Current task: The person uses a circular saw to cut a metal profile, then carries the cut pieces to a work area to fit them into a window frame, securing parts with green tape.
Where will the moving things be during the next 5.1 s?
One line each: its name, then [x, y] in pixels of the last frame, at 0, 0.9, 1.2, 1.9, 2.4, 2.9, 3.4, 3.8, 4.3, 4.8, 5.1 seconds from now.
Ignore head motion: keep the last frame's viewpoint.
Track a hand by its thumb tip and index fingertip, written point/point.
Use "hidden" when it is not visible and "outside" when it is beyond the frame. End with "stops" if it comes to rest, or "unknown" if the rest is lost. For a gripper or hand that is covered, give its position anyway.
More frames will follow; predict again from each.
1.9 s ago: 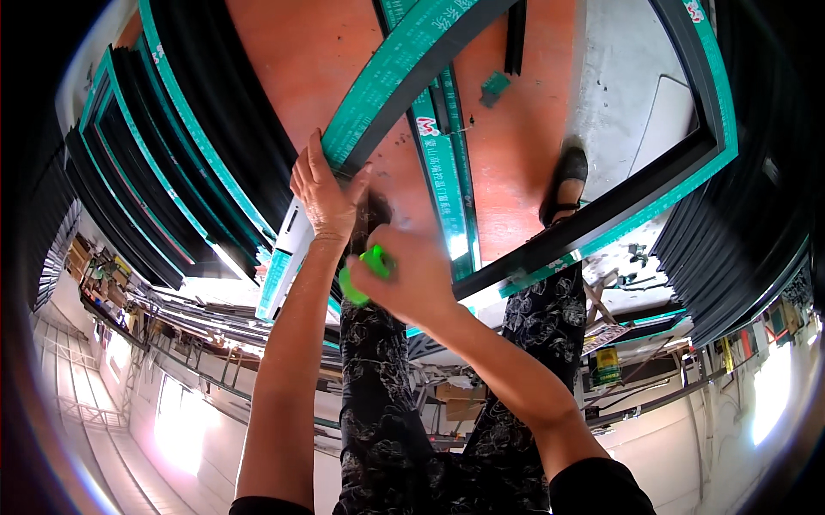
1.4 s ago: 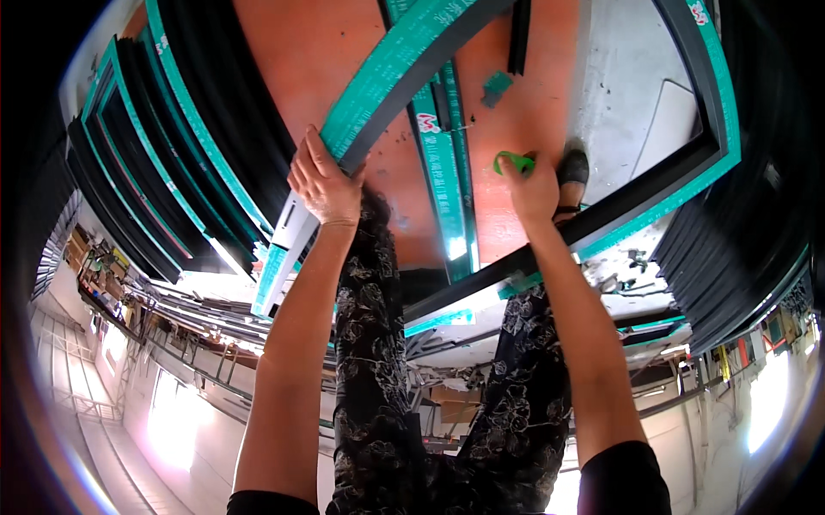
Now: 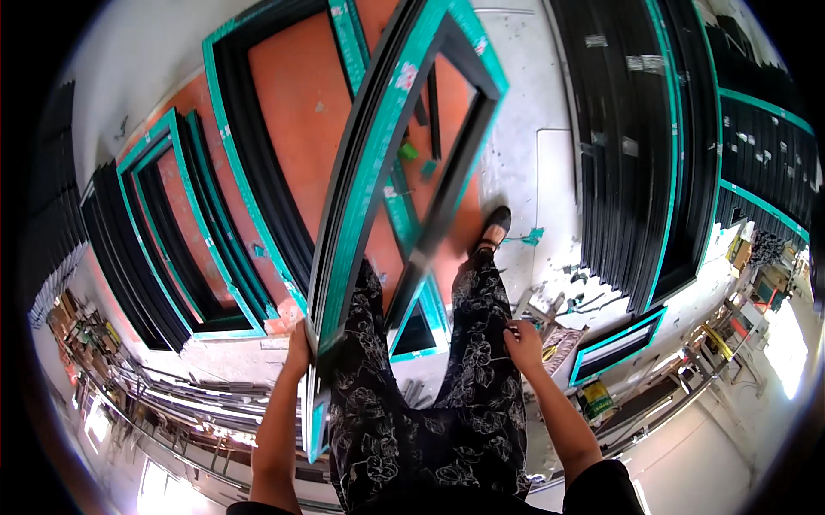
black window frame bundle with green film: [393, 212] [432, 226] [479, 265] [628, 209] [781, 281] [808, 218] [795, 149] [752, 124] [701, 121] [683, 106] [677, 95]
left hand: [296, 318]/[317, 321] [373, 373]/[386, 382] [411, 384]/[414, 388] [396, 408]/[396, 413] [791, 305]/[753, 330] unknown
right hand: [507, 330]/[510, 324] [594, 319]/[593, 311] [456, 346]/[456, 331] [620, 357]/[634, 327] [790, 308]/[772, 322] [774, 323]/[760, 338] [789, 254]/[779, 266] [741, 239]/[735, 247] [681, 208]/[676, 216] [663, 170]/[671, 162] [654, 172]/[659, 169]

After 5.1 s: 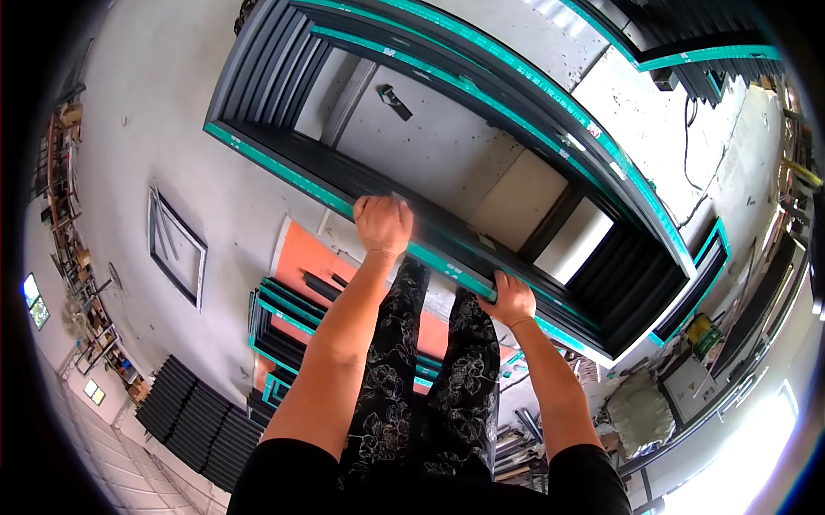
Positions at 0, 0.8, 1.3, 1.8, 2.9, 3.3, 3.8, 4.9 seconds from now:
black window frame bundle with green film: [458, 174] [458, 195] [477, 232] [478, 226] [485, 219] [459, 240] [466, 222] [442, 232]
left hand: [402, 200]/[396, 209] [401, 192]/[397, 207] [383, 243]/[374, 237] [493, 411]/[487, 412] [504, 395]/[496, 398] [504, 393]/[501, 398] [499, 361]/[494, 361] [513, 264]/[465, 267]
right hand: [482, 301]/[498, 275] [485, 290]/[502, 267] [496, 279]/[516, 257] [494, 268]/[519, 247] [552, 315]/[559, 288] [550, 320]/[555, 298] [552, 311]/[557, 288] [551, 322]/[560, 293]

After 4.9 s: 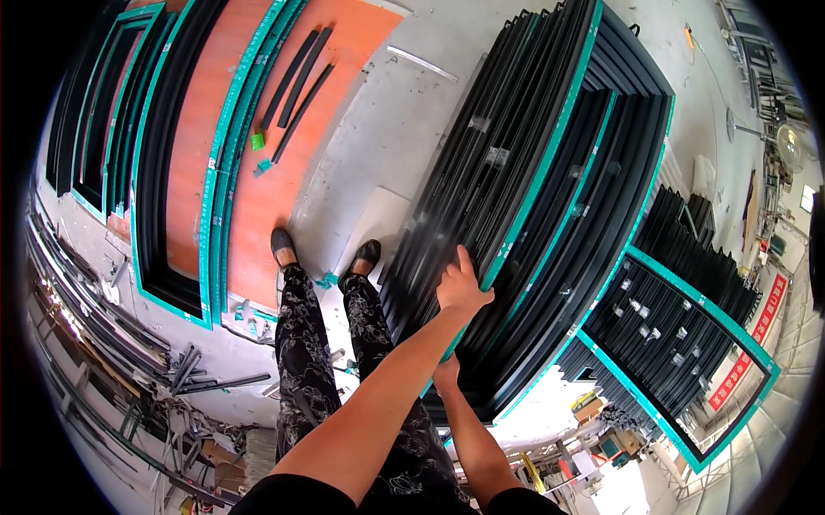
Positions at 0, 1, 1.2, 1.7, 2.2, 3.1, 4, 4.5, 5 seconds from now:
black window frame bundle with green film: [561, 238] [567, 236] [578, 228] [385, 290] stops
short black profile strip: [302, 112] [302, 112] [302, 112] [302, 112] [302, 112] [302, 112] [282, 141] [203, 303] [178, 310]
left hand: [491, 293]/[456, 247] [484, 287]/[450, 241] [501, 291]/[467, 241] [308, 359]/[298, 349] [281, 392]/[280, 384] [238, 426]/[250, 424] [275, 362]/[286, 364] [201, 308]/[213, 302] [197, 336]/[203, 330]
right hand: [420, 352]/[437, 341] [412, 352]/[429, 342] [425, 351]/[436, 342] [436, 347]/[453, 328] [413, 347]/[417, 352] [261, 228]/[271, 225] [276, 163]/[286, 167] [202, 338]/[215, 336] [190, 315]/[193, 312]

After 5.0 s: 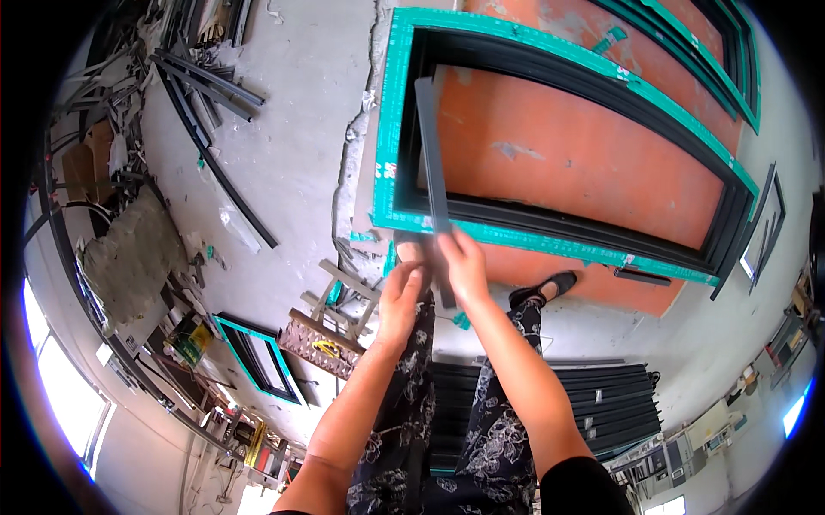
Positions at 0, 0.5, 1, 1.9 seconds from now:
short black profile strip: [434, 191] [420, 120] [442, 125] [517, 200]
left hand: [415, 273]/[416, 261] [368, 228]/[370, 226] [361, 203]/[363, 204] [416, 159]/[367, 127]
right hand: [442, 236]/[440, 231] [421, 155]/[415, 159] [443, 164]/[436, 165] [506, 219]/[520, 211]

